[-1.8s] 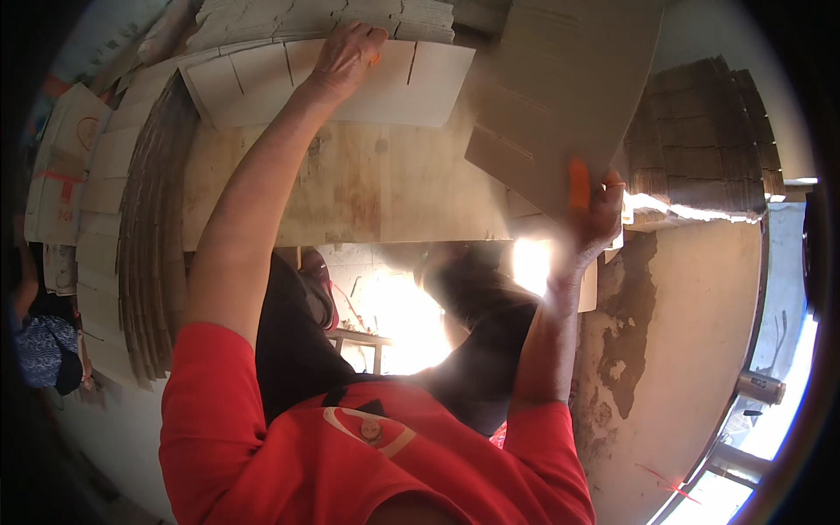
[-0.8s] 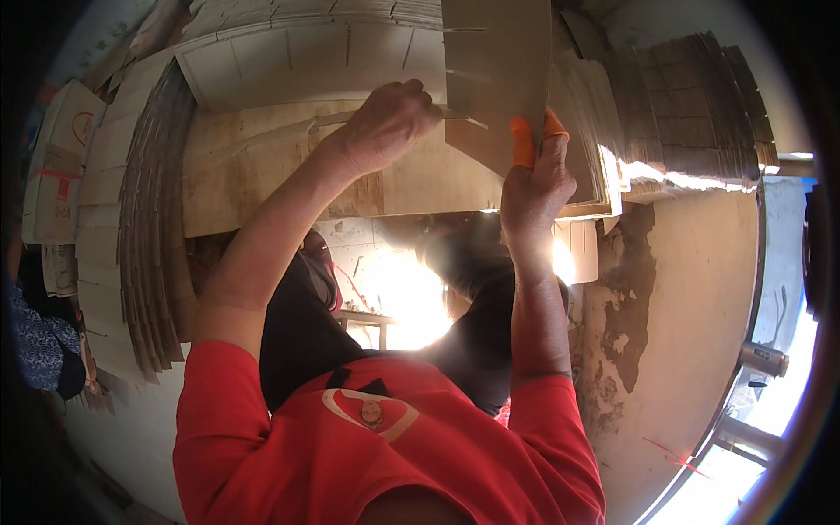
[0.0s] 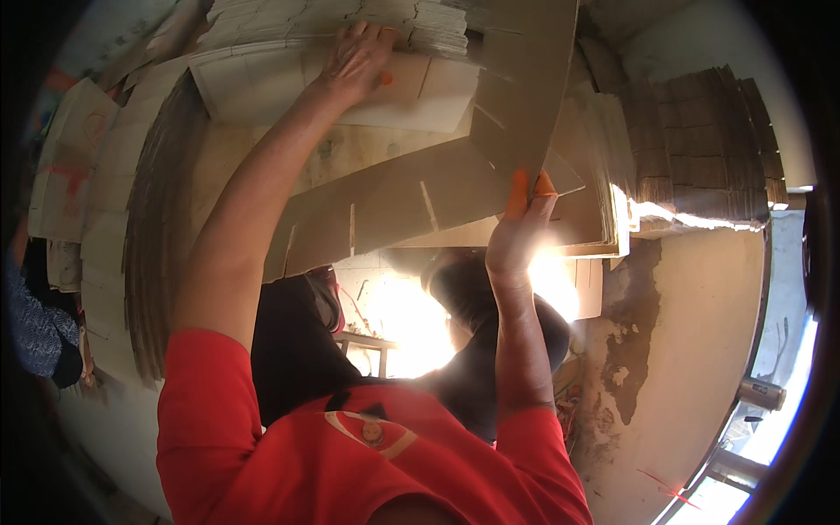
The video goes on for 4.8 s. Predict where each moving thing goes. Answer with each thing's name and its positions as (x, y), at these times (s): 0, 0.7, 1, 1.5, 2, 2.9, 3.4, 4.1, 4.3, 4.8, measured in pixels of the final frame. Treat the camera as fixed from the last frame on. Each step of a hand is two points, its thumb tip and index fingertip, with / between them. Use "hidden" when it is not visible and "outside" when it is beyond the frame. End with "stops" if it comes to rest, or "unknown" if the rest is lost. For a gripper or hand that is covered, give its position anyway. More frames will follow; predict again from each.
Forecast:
short slotted cardboard sheet: (522, 79) (513, 85) (502, 89) (506, 86) (505, 87) (488, 92) (504, 95) (500, 104) (495, 109) (499, 119)
long slotted cardboard strip: (391, 203) (377, 212) (375, 218) (384, 220) (380, 225) (366, 264) (368, 284) (368, 277) (368, 269) (377, 256)
long slotted cardboard strip: (328, 87) (329, 85) (338, 113) (363, 166) (376, 182) (356, 216) (359, 238) (362, 236) (362, 232) (372, 225)
long slotted cardboard strip: hidden hidden (324, 84) (324, 84) (324, 84) (318, 109) (321, 111) (321, 128) (326, 135) (367, 182)
left hand: (385, 70)/(388, 43) (382, 57)/(394, 53) (402, 97)/(416, 96) (438, 146)/(452, 146) (404, 72)/(409, 37) (389, 82)/(400, 79) (397, 92)/(406, 92) (409, 104)/(416, 107) (414, 117)/(426, 117) (443, 131)/(426, 105)
right hand: (516, 185)/(529, 169) (516, 186)/(535, 159) (518, 197)/(534, 161) (504, 196)/(539, 153) (495, 195)/(516, 175) (486, 214)/(519, 184) (497, 235)/(525, 207) (498, 235)/(521, 205) stops

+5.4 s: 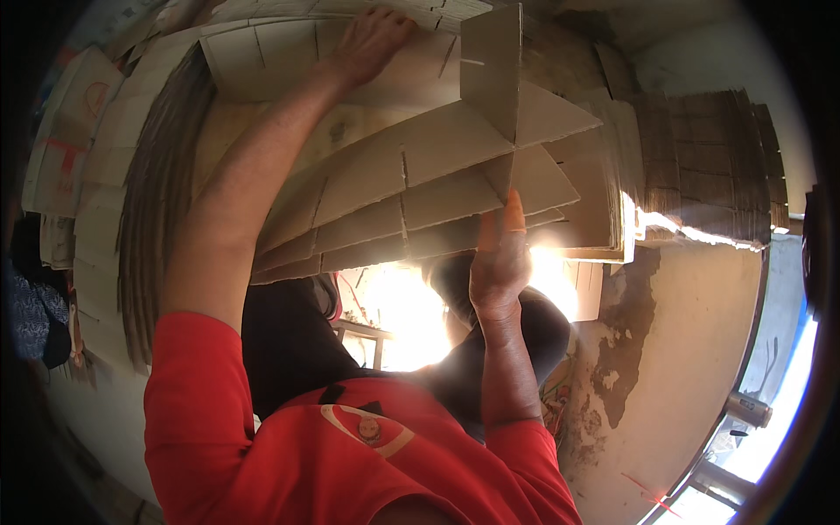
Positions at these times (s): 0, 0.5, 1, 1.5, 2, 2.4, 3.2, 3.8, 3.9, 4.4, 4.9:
short slotted cardboard sheet: (491, 89) (497, 88) (493, 96) (497, 107) (474, 152) (466, 154) (487, 164) (482, 171) (492, 180) (488, 177) hidden
long slotted cardboard strip: (367, 253) (364, 263) (364, 260) (361, 278) (362, 250) (374, 231) (378, 205) (373, 207) (382, 214) (375, 210) (378, 218)
long slotted cardboard strip: (365, 224) (363, 231) (363, 231) (360, 246) (362, 221) (372, 205) (376, 169) (370, 171) (379, 178) (369, 171) (377, 173)
long slotted cardboard strip: (370, 171) (366, 178) (366, 179) (361, 197) (368, 195) (370, 170) (367, 138) (355, 132) (363, 140) (351, 136) (334, 139)
long slotted cardboard strip: (335, 59) (327, 57) (333, 77) (328, 89) (336, 109) (340, 100) (358, 95) (344, 91) (354, 96) (339, 100) (325, 106)
short slotted cardboard sheet: hidden hidden hidden hidden (576, 185) (576, 185) (576, 185) (572, 174) (579, 178) (653, 154) (494, 194)
left hand: (391, 42)/(403, 30) (397, 41)/(410, 34) (392, 58)/(401, 54) (399, 73)/(410, 73) (404, 88)/(403, 86) (405, 74)/(400, 73) (306, 131)/(318, 92) (265, 117)/(278, 87) (294, 139)/(302, 107) (346, 206)/(338, 187) (364, 212)/(355, 186)
right hand: (483, 222)/(509, 192) (489, 225)/(518, 195) (483, 229)/(511, 199) (487, 248)/(511, 222) (484, 234)/(499, 199) (501, 205)/(500, 175) (588, 182)/(602, 168) (606, 198)/(617, 207) (604, 201)/(614, 208) (664, 184)/(679, 173) (554, 199)/(593, 132)

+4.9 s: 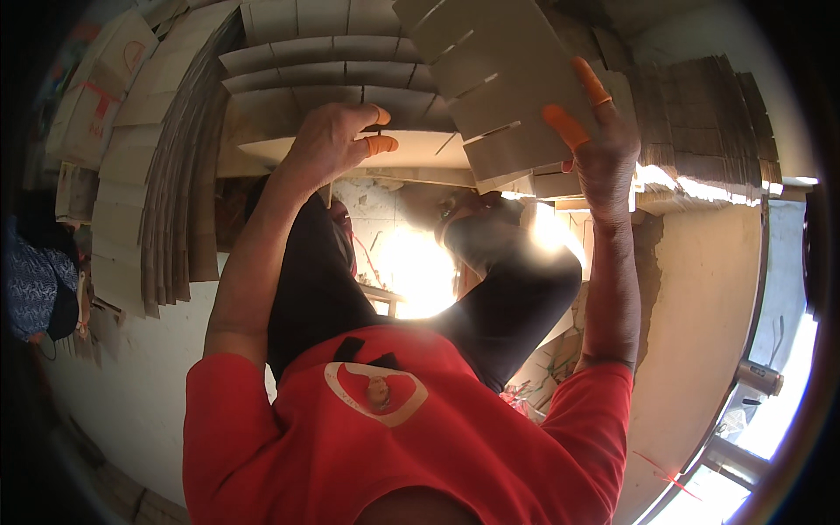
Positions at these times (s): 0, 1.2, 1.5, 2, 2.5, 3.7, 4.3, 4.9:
short slotted cardboard sheet: hidden hidden hidden (498, 108) (498, 117) hidden hidden (487, 92)
long slotted cardboard strip: (400, 148) (400, 148) (401, 147) (410, 146) (406, 146) (368, 147) stops
long slotted cardboard strip: (400, 110) (329, 114) (337, 112) (396, 108) (397, 112) (347, 105) hidden hidden
long slotted cardboard strip: (367, 76) (352, 77) (355, 75) (371, 79) (391, 79) (329, 79) hidden hidden
long slotted cardboard strip: (361, 50) (342, 46) (344, 47) (360, 50) (382, 49) (317, 50) hidden hidden
short slotted cardboard sheet: (499, 81) (458, 75) (440, 81) (431, 99) (437, 105) hidden hidden hidden
short slotted cardboard sheet: hidden hidden (564, 123) (564, 123) (574, 135) (403, 59) (354, 75) (345, 82)
left hand: (389, 142)/(380, 121) (401, 137)/(404, 126) (404, 136)/(407, 126) (401, 138)/(407, 126) (368, 136)/(367, 111) (351, 132)/(351, 128) (352, 131)/(352, 126) (356, 132)/(358, 121)
right hand: (550, 116)/(575, 65) (505, 96)/(509, 47) (473, 120)/(476, 75) (454, 157)/(460, 113) (590, 162)/(612, 158) (467, 65)/(488, 13) (407, 86)/(404, 43) (394, 112)/(385, 79)

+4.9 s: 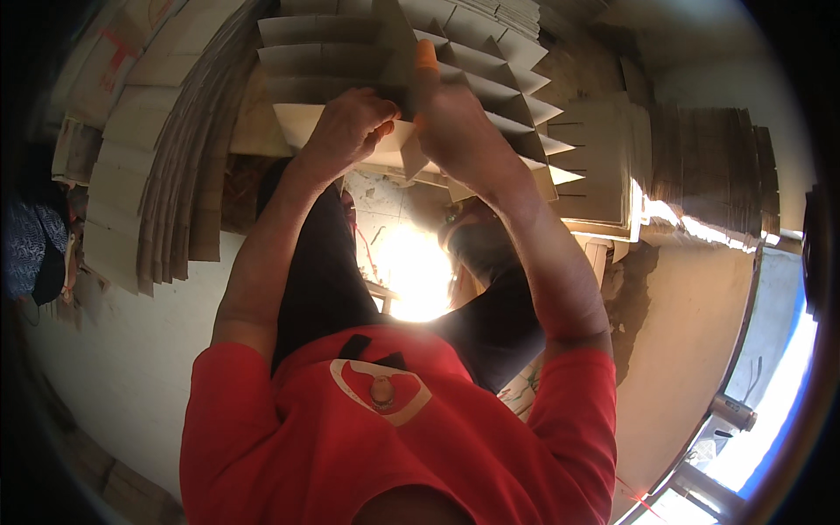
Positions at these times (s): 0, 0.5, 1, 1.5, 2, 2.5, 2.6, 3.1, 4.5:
short slotted cardboard sheet: (528, 112) (530, 109) (538, 113) (551, 135) (549, 126) (551, 128) (554, 131) (534, 128) hidden
long slotted cardboard strip: (396, 142) (402, 143) (406, 145) (416, 155) (427, 158) (429, 165) (427, 163) (425, 147) (394, 138)
short slotted cardboard sheet: hidden hidden (479, 100) (500, 122) (500, 115) (504, 120) (505, 122) (482, 118) hidden
short slotted cardboard sheet: (404, 79) (422, 84) (416, 89) (443, 108) (439, 98) (438, 101) (439, 103) (418, 98) hidden
short slotted cardboard sheet: (591, 160) (591, 160) (591, 160) (591, 160) (591, 160) (591, 160) (591, 160) (591, 160) (439, 47)
left hand: (389, 127)/(394, 117) (388, 131)/(392, 119) (398, 132)/(399, 122) (379, 115)/(374, 111) (391, 146)/(397, 147) (418, 151)/(422, 141) (414, 154)/(417, 143) (335, 129)/(328, 120) (362, 127)/(365, 116)
right hand: (436, 116)/(432, 80) (447, 122)/(441, 78) (440, 116)/(430, 78) (459, 158)/(461, 105) (460, 168)/(463, 123) (467, 173)/(460, 126) (466, 174)/(460, 126) (568, 166)/(588, 143) (496, 74)/(514, 26)

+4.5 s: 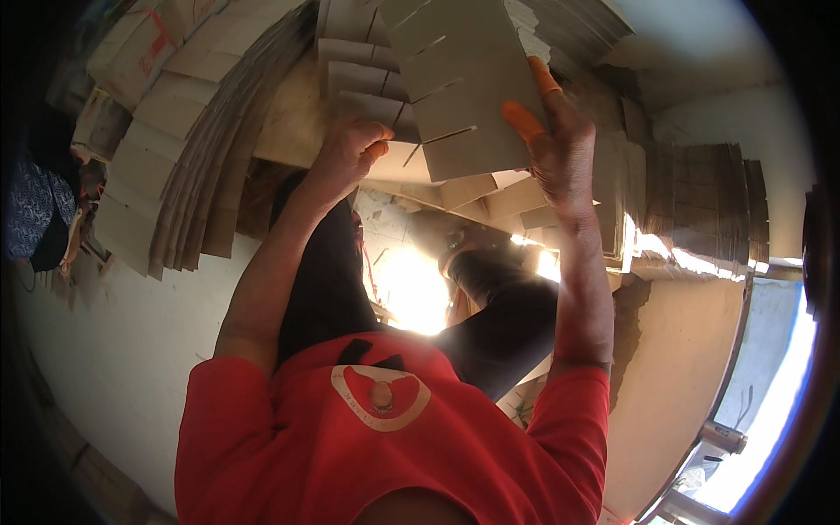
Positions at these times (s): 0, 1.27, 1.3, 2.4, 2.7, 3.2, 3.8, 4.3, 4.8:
long slotted cardboard strip: (413, 160) hidden hidden (440, 172) (446, 166) hidden hidden hidden hidden
short slotted cardboard sheet: (462, 81) (409, 91) (409, 91) (397, 111) (397, 120) hidden hidden hidden hidden
short slotted cardboard sheet: hidden (583, 172) (583, 172) (583, 172) (583, 172) (583, 172) (583, 172) (584, 193) (601, 185)
left hand: (385, 147)/(389, 136) (387, 141)/(393, 131) (387, 141)/(393, 131) (384, 146)/(390, 133) (397, 158)/(418, 113) (388, 121)/(416, 83) (234, 82)/(247, 47) (180, 138)/(182, 121) (390, 71)/(393, 45)
right hand: (512, 109)/(530, 68) (439, 122)/(432, 87) (440, 120)/(433, 85) (415, 165)/(417, 126) (519, 89)/(543, 81) (466, 177)/(476, 147) (584, 141)/(597, 116) (596, 227)/(618, 214) (627, 213)/(627, 220)

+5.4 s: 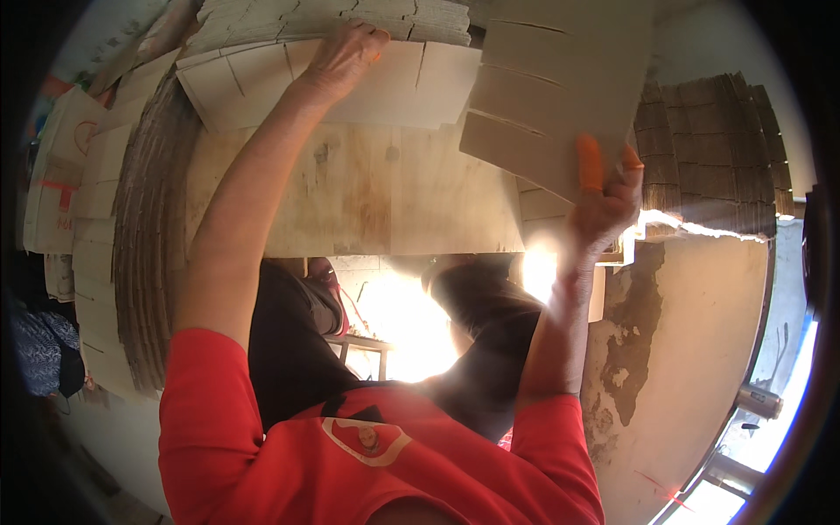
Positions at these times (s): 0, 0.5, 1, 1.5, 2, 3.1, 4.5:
short slotted cardboard sheet: (558, 89) (512, 102) (495, 112) (492, 104) (517, 88) (497, 102) (496, 124)
long slotted cardboard strip: (328, 85) (325, 128) (348, 154) (357, 189) (380, 212) (370, 233) (367, 241)
long slotted cardboard strip: hidden (313, 84) (313, 84) (313, 84) (313, 84) (319, 95) (318, 116)
left hand: (369, 55)/(375, 45) (399, 113)/(408, 110) (428, 163)/(444, 156) (434, 210)/(445, 198) (397, 98)/(396, 59) (367, 66)/(373, 57) (384, 107)/(396, 106)
right hand: (590, 144)/(612, 135) (537, 147)/(568, 125) (515, 155)/(536, 135) (501, 175)/(513, 166) (514, 185)/(525, 170) (514, 184)/(534, 156) (514, 188)/(539, 157)

